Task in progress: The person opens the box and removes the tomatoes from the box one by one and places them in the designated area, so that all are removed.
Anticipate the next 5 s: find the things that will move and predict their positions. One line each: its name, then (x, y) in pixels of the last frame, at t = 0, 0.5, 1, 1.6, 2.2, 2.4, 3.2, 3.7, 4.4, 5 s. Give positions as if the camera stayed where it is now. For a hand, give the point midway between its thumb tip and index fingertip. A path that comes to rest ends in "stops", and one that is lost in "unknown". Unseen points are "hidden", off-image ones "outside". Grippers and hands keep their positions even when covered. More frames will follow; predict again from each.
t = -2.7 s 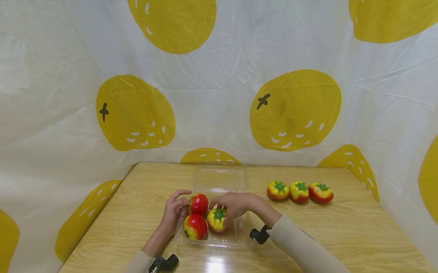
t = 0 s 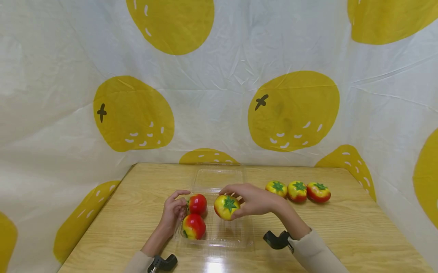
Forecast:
yellow and red tomato: (227, 207) (230, 207) (237, 209) (244, 210) (250, 210) (253, 210) (268, 204) (277, 203) (283, 204) (283, 208)
right hand: (229, 209) (233, 209) (240, 210) (247, 210) (253, 210) (255, 210) (272, 204) (281, 203) (288, 204) (287, 208)

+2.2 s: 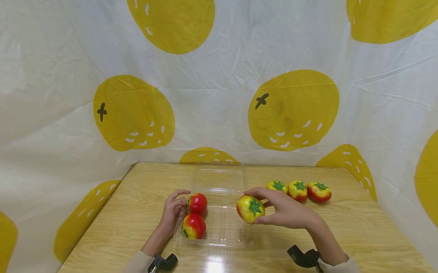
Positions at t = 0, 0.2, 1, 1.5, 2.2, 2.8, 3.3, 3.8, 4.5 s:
yellow and red tomato: (250, 209) (252, 209) (268, 203) (277, 203) (283, 204) (283, 208) (282, 209) stops
right hand: (253, 209) (255, 209) (272, 203) (281, 202) (288, 204) (287, 207) (287, 208) (286, 208) (284, 209)

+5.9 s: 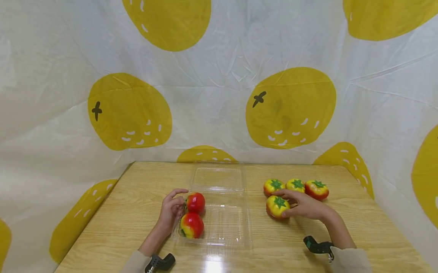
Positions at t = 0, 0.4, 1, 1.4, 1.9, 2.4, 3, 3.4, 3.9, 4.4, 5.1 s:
right hand: (282, 205) (282, 205) (282, 204) (283, 204) (283, 204) (283, 204) (288, 202) (291, 197) (288, 192) (282, 190) (269, 189)

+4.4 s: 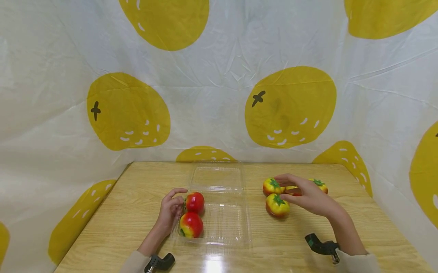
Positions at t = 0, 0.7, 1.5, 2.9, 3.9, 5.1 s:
right hand: (281, 189) (268, 188) (241, 188) (215, 191) (207, 196) (199, 201)

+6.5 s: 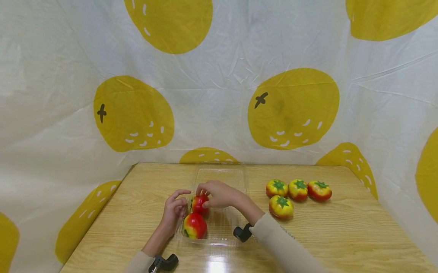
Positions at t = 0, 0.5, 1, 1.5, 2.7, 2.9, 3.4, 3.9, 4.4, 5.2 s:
red and yellow tomato: (200, 204) (201, 204) (201, 203) (202, 203) (205, 198) (207, 197) (212, 194) (219, 191) (226, 190) (239, 188)
right hand: (204, 204) (204, 204) (204, 204) (205, 205) (209, 198) (212, 197) (217, 194) (224, 191) (232, 190) (245, 189)

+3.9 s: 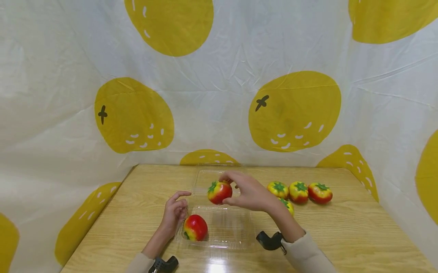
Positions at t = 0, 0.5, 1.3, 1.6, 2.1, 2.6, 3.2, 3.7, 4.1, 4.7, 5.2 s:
red and yellow tomato: (220, 193) (227, 192) (240, 190) (244, 191) (252, 190) (257, 190) (266, 186) (273, 184) (282, 182) (288, 181) (291, 181)
right hand: (225, 193) (233, 192) (246, 191) (251, 193) (259, 193) (264, 193) (273, 190) (280, 187) (289, 185) (295, 184) (299, 184)

